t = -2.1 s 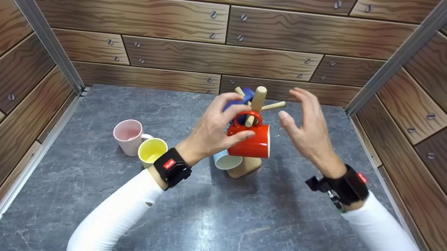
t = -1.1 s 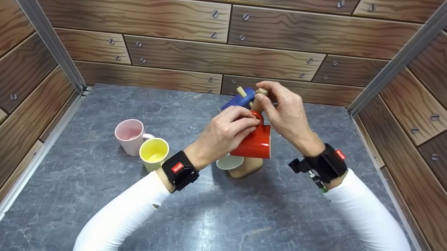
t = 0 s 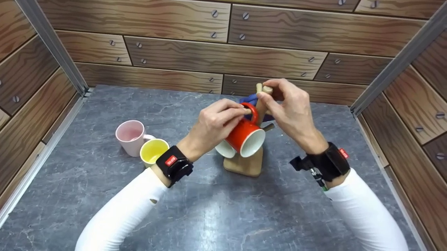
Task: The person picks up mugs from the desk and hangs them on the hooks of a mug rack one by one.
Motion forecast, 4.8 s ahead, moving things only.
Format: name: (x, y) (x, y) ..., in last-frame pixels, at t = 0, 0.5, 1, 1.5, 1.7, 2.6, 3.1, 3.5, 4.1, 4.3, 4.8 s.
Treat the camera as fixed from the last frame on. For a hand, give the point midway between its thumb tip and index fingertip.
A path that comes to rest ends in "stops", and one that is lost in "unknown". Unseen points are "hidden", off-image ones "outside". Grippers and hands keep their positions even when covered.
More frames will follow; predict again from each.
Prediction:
yellow mug: (154, 152) (154, 152) (154, 152) (154, 152) (154, 152) (154, 152) (159, 162) (171, 161) (192, 157) (198, 158) (209, 162)
left hand: (252, 117) (247, 105) (246, 100) (220, 108) (204, 121) (181, 161) (174, 162) (183, 159) (201, 153) (205, 153) (212, 154)
right hand: (267, 95) (268, 92) (269, 91) (289, 84) (296, 89) (298, 106) (299, 108) (303, 110) (303, 124) (299, 132) (281, 151)

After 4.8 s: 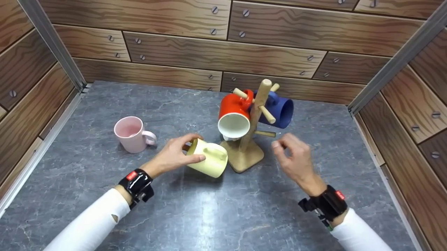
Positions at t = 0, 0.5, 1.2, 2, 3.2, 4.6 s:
yellow mug: (208, 158) (219, 160) (226, 157) (229, 154) stops
left hand: (211, 151) (221, 152) (227, 148) (230, 144) (231, 144) (185, 131)
right hand: (279, 148) (246, 156) (248, 150) (252, 144) (262, 148) (280, 148)

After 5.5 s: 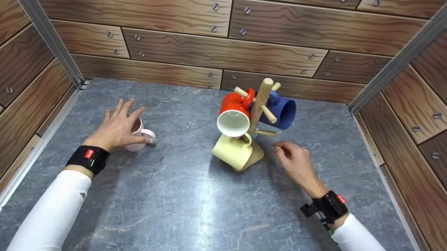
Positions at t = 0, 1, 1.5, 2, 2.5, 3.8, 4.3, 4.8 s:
pink mug: (136, 135) (137, 136) (143, 135) (167, 134) (195, 141) (242, 160) (251, 154) (262, 144)
left hand: (156, 127) (153, 133) (158, 131) (176, 129) (203, 135) (244, 153) (249, 148) (258, 136)
right hand: (280, 149) (281, 150) (280, 149) (283, 149) (278, 151) (262, 157) (277, 145) (288, 128)

